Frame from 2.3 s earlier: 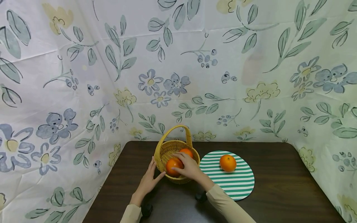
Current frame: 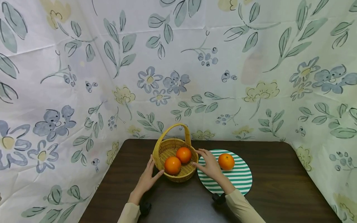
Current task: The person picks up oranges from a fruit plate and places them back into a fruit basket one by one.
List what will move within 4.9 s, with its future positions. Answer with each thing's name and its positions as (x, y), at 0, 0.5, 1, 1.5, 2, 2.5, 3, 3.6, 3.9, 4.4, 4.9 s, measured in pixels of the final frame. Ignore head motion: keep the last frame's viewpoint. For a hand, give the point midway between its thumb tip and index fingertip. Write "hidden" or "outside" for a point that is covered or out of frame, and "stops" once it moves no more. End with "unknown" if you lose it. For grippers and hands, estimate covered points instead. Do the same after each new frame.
orange: (226, 162) (226, 162) (226, 162) (226, 162) (226, 162) (225, 161) (225, 161) (226, 161) (225, 161) (221, 160) (216, 159)
right hand: (194, 158) (200, 158) (206, 158) (212, 157) (218, 156) (221, 157) (224, 158) (224, 159) (223, 159) (219, 158) (214, 157)

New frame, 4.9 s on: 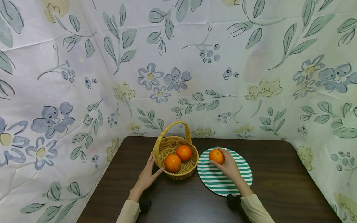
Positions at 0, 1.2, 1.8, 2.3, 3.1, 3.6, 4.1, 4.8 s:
orange: (216, 157) (206, 155) (202, 154) (199, 155) (192, 157) (189, 159) (187, 161) (186, 162)
right hand: (214, 155) (203, 154) (199, 152) (195, 153) (188, 156) (186, 158) (184, 159) (182, 161)

